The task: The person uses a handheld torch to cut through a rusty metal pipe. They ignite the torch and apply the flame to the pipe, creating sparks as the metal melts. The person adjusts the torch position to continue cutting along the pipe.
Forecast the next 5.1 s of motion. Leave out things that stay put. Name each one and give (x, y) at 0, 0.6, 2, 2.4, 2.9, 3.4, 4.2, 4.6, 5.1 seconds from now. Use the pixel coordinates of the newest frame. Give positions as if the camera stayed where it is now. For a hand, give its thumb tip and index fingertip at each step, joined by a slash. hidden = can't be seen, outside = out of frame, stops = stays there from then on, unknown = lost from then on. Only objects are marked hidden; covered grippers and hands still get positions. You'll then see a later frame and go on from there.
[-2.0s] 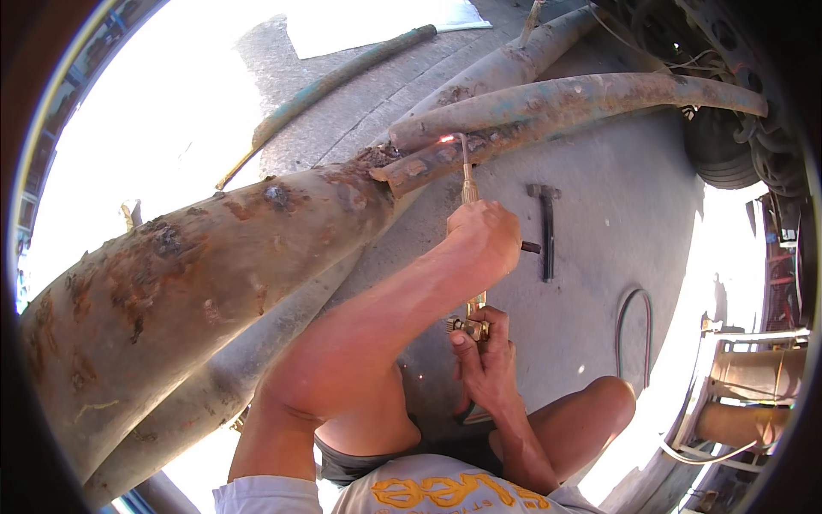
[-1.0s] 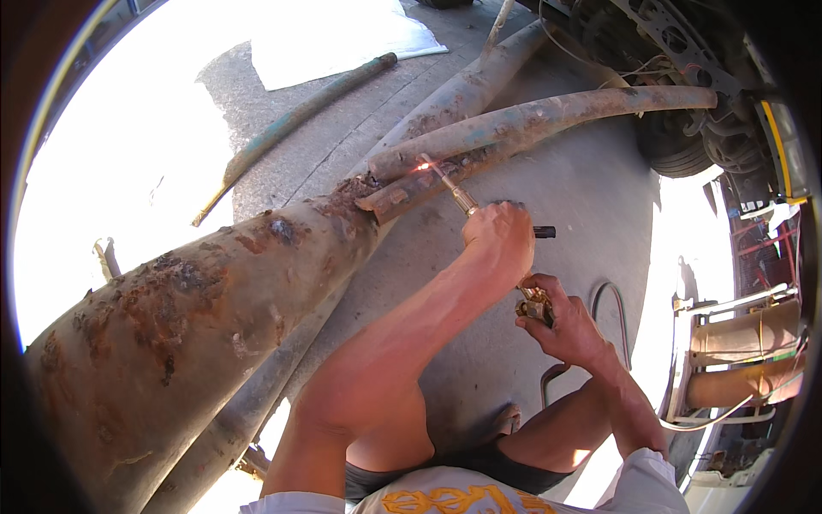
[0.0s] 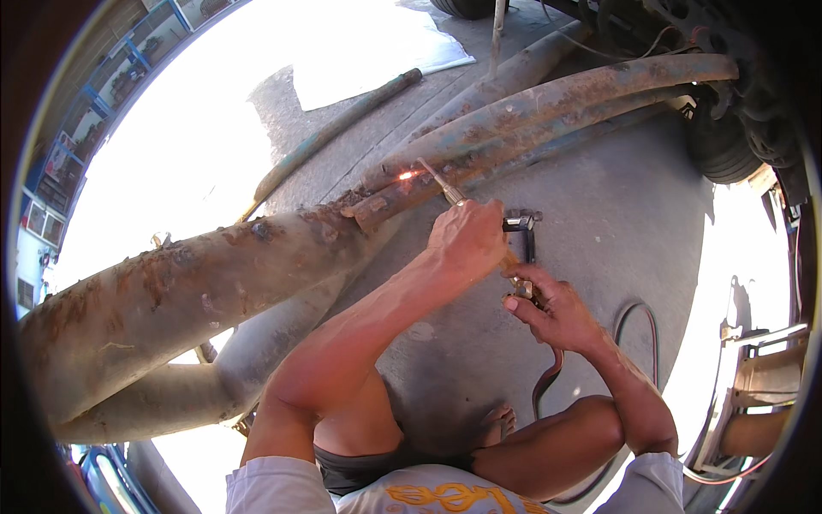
brass cutting torch: (462, 206) (485, 239) (406, 229) stops
small black lighter: (516, 224) (535, 294) (453, 231) (448, 235) stops
left hand: (498, 233)/(487, 227) (502, 295)/(500, 277) (452, 239)/(435, 246) (443, 247)/(432, 250) (445, 244)/(437, 253) (444, 251)/(434, 255) stops
right hand: (508, 308)/(513, 278) (515, 311)/(517, 289) (469, 305)/(474, 289) (471, 308)/(473, 294) stops

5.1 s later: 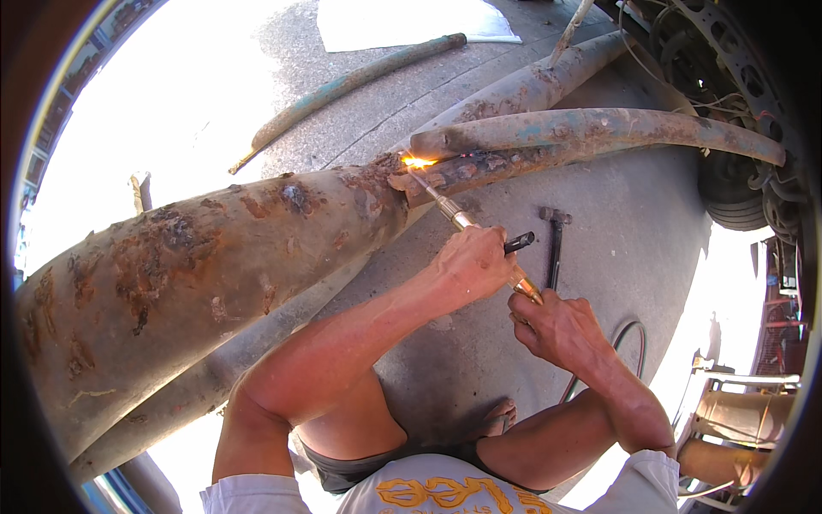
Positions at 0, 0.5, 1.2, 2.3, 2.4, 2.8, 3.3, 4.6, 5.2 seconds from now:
right hand: (524, 321)/(529, 309) (521, 322)/(526, 308) (513, 328)/(521, 309) stops

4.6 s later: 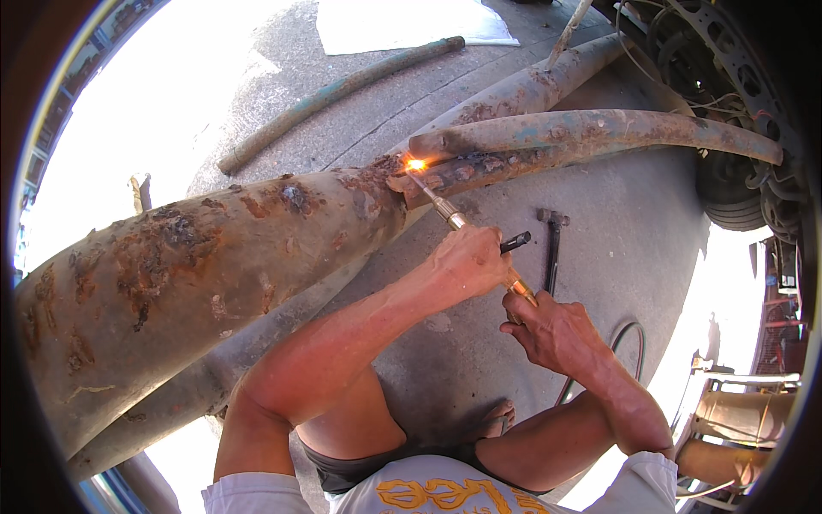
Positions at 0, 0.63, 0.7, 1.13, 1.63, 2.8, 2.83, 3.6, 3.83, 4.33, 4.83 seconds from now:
right hand: (507, 327)/(518, 307) (506, 327)/(517, 308) (506, 327)/(517, 308) (506, 327)/(517, 308) (506, 327)/(517, 308) (507, 331)/(518, 311) (507, 332)/(518, 312) (508, 326)/(519, 307) (508, 326)/(519, 307) (509, 328)/(519, 306) (535, 320)/(517, 281)

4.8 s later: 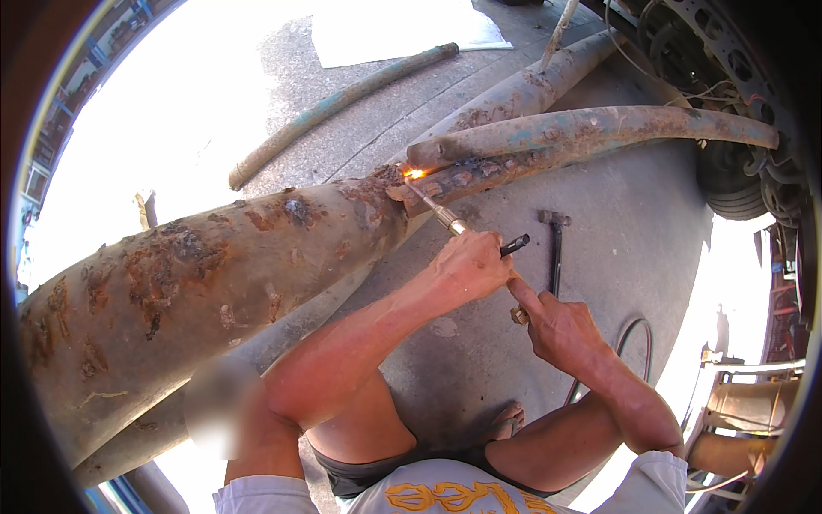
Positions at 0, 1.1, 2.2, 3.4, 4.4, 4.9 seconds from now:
right hand: (538, 320)/(518, 282) (534, 318)/(517, 279) (533, 319)/(516, 279) (533, 319)/(515, 279) (512, 327)/(520, 305) (512, 325)/(522, 306)

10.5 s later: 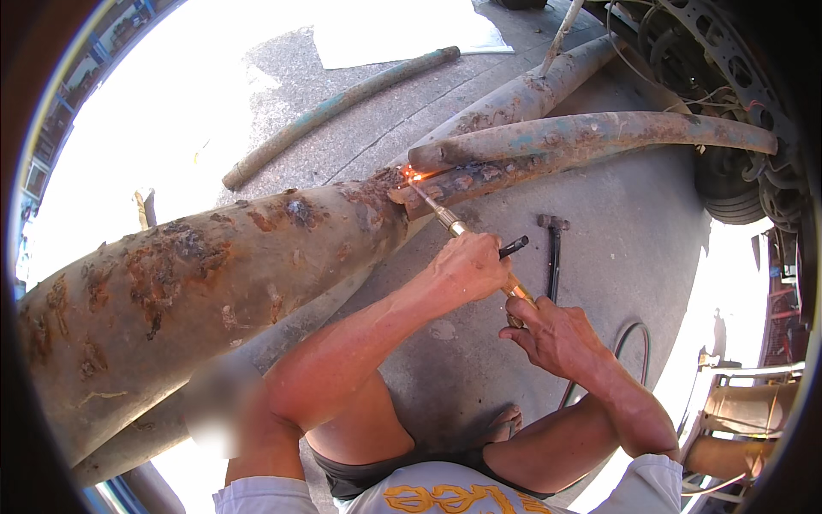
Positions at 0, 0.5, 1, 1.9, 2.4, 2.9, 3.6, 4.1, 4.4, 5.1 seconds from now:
small black lighter: (512, 247) (513, 246) (512, 246) (513, 246) (512, 246) (512, 245) (513, 246) (533, 245) (541, 239) (523, 242)
left hand: (504, 262)/(488, 265) (506, 261)/(489, 265) (508, 260)/(488, 265) (508, 260)/(488, 265) (507, 259)/(489, 264) (507, 259)/(487, 265) (508, 260)/(490, 264) (518, 266)/(501, 268) (517, 271)/(514, 268) (511, 259)/(496, 264)
right hand: (506, 335)/(517, 311) (507, 335)/(518, 312) (510, 334)/(518, 313) (510, 335)/(520, 312) (510, 334)/(518, 313) (507, 334)/(518, 313) (508, 334)/(519, 313) (520, 333)/(530, 305) (524, 332)/(533, 302) (508, 334)/(521, 299)

